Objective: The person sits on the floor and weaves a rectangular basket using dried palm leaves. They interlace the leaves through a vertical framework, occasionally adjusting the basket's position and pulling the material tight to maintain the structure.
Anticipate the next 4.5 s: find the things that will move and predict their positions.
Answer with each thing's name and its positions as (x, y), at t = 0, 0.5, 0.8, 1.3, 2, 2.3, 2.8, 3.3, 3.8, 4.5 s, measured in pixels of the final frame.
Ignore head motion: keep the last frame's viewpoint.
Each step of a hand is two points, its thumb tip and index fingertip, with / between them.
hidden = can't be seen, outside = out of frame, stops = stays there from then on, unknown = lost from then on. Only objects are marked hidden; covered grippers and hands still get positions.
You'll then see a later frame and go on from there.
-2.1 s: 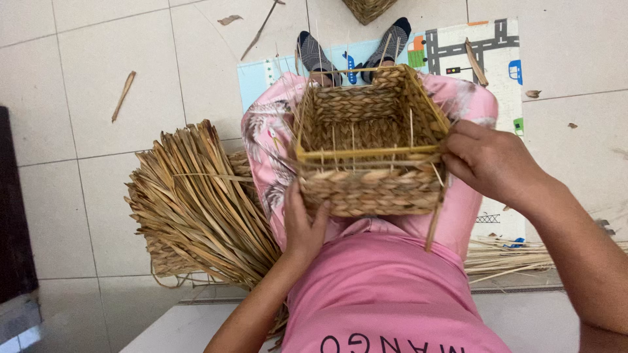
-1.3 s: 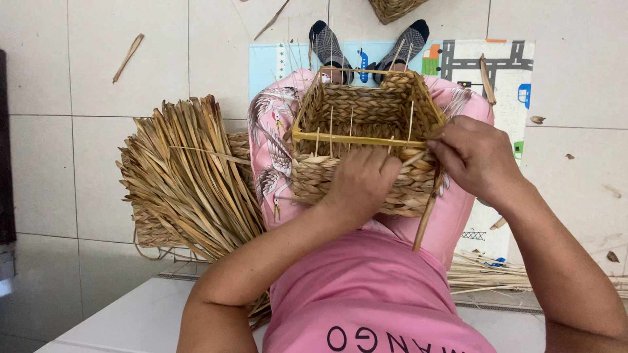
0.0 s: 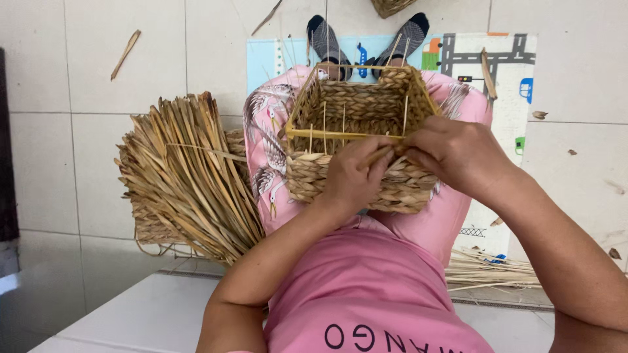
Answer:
rectangular woven basket: (361, 140) (364, 140) (366, 137) (365, 143) (365, 146) (365, 145) (365, 145) (367, 146) (373, 144) (372, 144)
dried palm leaf strand: (391, 149) (423, 168) (413, 169) (353, 205) (354, 207) (352, 203) (363, 189) (363, 187) hidden hidden
left hand: (389, 153)/(391, 145) (405, 148)/(412, 137) (408, 150)/(415, 142) (401, 133)/(408, 131) (403, 150)/(407, 149) (401, 149)/(409, 148) (403, 144)/(410, 143) (395, 140)/(401, 136) (396, 121)/(410, 71) (393, 151)/(395, 150)
right hand: (409, 156)/(409, 144) (418, 151)/(432, 137) (415, 157)/(424, 145) (411, 161)/(419, 155) (415, 157)/(422, 156) (418, 154)/(421, 151) (431, 144)/(428, 134) (434, 145)/(431, 134) (370, 195)/(374, 178) (377, 212)/(376, 203)

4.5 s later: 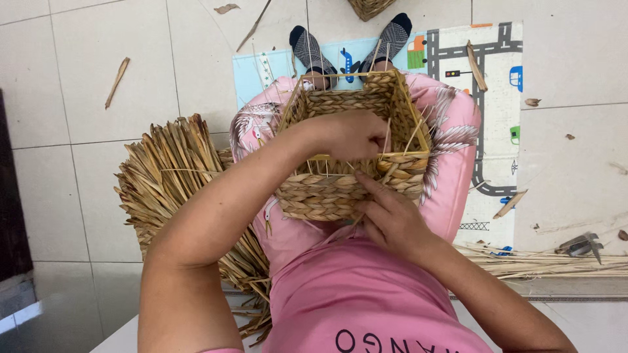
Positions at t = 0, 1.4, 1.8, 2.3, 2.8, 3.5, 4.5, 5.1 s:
rectangular woven basket: (353, 149) (361, 133) (363, 129) stops
dried palm leaf strand: hidden (389, 203) (390, 200) (391, 197) (388, 195) hidden (380, 178) (411, 165)
left hand: (374, 154)/(377, 153) (374, 176)/(377, 171) (370, 173)/(375, 170) (369, 169)/(375, 165) (372, 170)/(374, 170) (362, 174)/(367, 169) (361, 165)/(365, 155) (349, 153)/(357, 153)
right hand: (364, 216)/(362, 207) (392, 199)/(402, 203) (402, 212)/(402, 197) (397, 191)/(396, 184) (393, 173)/(399, 172) (380, 170)/(396, 171) (380, 191)/(374, 169) (383, 195)/(385, 172)

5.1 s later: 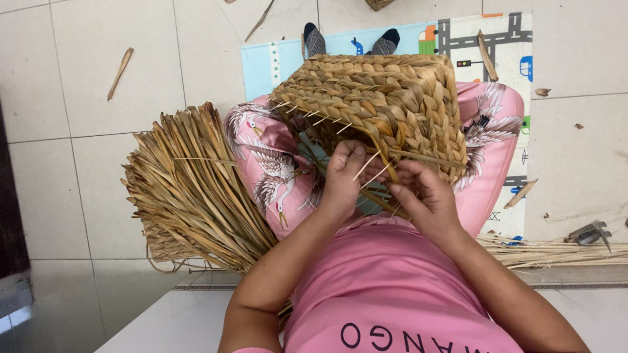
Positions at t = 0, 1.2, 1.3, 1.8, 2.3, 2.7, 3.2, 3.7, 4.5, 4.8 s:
rectangular woven basket: (375, 118) (379, 124) (381, 122) (385, 122) (379, 122) (378, 125) (375, 131) (374, 131) (377, 124) (377, 126)
dried palm leaf strand: (424, 158) (397, 161) (399, 168) (409, 205) (419, 243) (409, 220) (351, 167) (299, 157) (346, 182) (353, 179)
left hand: (361, 147)/(368, 147) (366, 161)/(362, 150) (378, 171)/(369, 157) (364, 163)/(365, 159) (370, 170)/(380, 163) (371, 174)/(384, 168) (337, 163)/(340, 164) (240, 150)/(238, 155) (333, 154)/(344, 147) (341, 160)/(344, 140)
right hand: (395, 189)/(398, 166) (404, 176)/(412, 162) (401, 174)/(407, 166) (394, 196)/(386, 176) (387, 176)/(384, 168) (375, 155)/(385, 128) (375, 167)/(381, 107) (376, 167)/(378, 150) (375, 162)/(376, 156) (374, 163)/(375, 158)

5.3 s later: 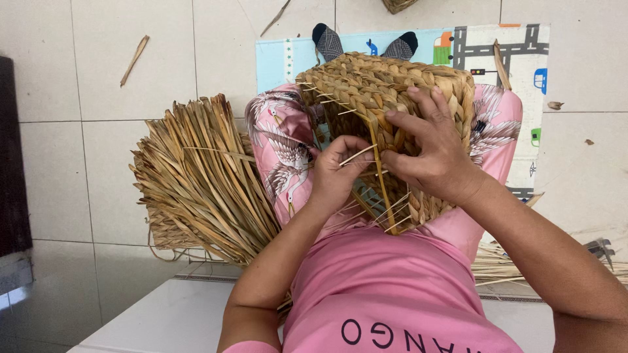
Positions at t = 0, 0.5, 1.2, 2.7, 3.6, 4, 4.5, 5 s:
dried palm leaf strand: (367, 175) hidden hidden (402, 209) (418, 186) (398, 233) (394, 233) (427, 206)
left hand: (370, 156)/(369, 149) (370, 156)/(372, 151) (369, 155)/(370, 146) (441, 327)/(451, 319) (375, 168)/(374, 160) (361, 138)/(374, 133) (372, 137)/(382, 138) (372, 140)/(381, 142)
right hand: (385, 163)/(389, 159) (386, 164)/(389, 160) (388, 166)/(384, 146) (387, 168)/(384, 146) (388, 142)/(391, 137) (386, 199)/(388, 187) (388, 203)/(387, 193) (395, 199)/(395, 189)

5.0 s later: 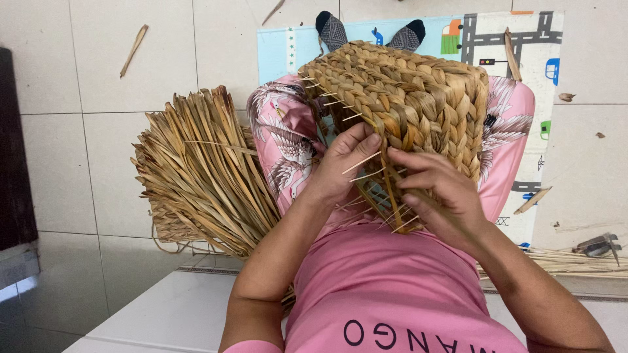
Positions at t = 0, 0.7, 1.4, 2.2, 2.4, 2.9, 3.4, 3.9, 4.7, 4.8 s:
dried palm leaf strand: (432, 204) (409, 171) (400, 165) (397, 147) (398, 140) (397, 135) hidden hidden hidden hidden
left hand: (375, 135)/(385, 137) (375, 134)/(387, 129) (375, 135)/(385, 138) (376, 136)/(390, 132) (376, 133)/(389, 130) (379, 139)/(385, 133) (377, 142)/(386, 132) (359, 143)/(357, 139) (355, 124)/(349, 114) (359, 141)/(355, 125)
right hand: (399, 197)/(399, 186) (419, 156)/(428, 156) (398, 165)/(405, 160) (394, 148)/(399, 142) (397, 140)/(404, 136) (399, 139)/(409, 123) (392, 142)/(402, 129) (419, 103)/(408, 97) (409, 119)/(393, 108) (409, 119)/(393, 109)

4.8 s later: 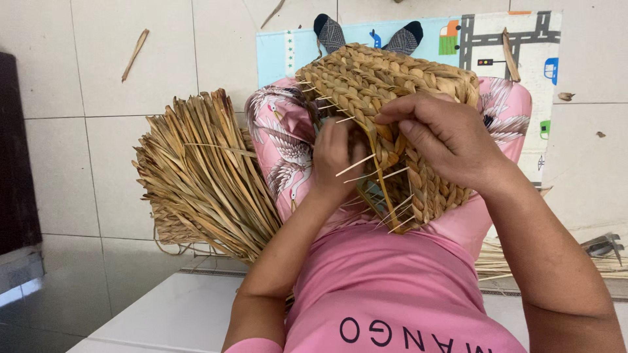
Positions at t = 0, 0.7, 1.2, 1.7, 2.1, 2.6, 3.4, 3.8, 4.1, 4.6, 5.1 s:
dried palm leaf strand: hidden (329, 134) (326, 149) hidden hidden hidden hidden hidden hidden (418, 117) (438, 125)
left hand: (355, 144)/(351, 128) (328, 134)/(323, 132) (282, 126)/(291, 123) (376, 142)/(379, 130) (377, 142)/(380, 129) (375, 140)/(379, 131) (363, 159)/(385, 131) (380, 149)/(390, 132) (381, 148)/(380, 125) (381, 149)/(385, 130) (377, 158)/(385, 127)
right hand: (404, 122)/(388, 112) (401, 128)/(385, 114) (393, 144)/(382, 123) (388, 140)/(390, 115) (385, 144)/(387, 118) (388, 145)/(389, 114) (399, 136)/(398, 132) (399, 147)/(400, 140) (413, 130)/(415, 123) (399, 115)/(396, 111) (433, 130)/(425, 127)

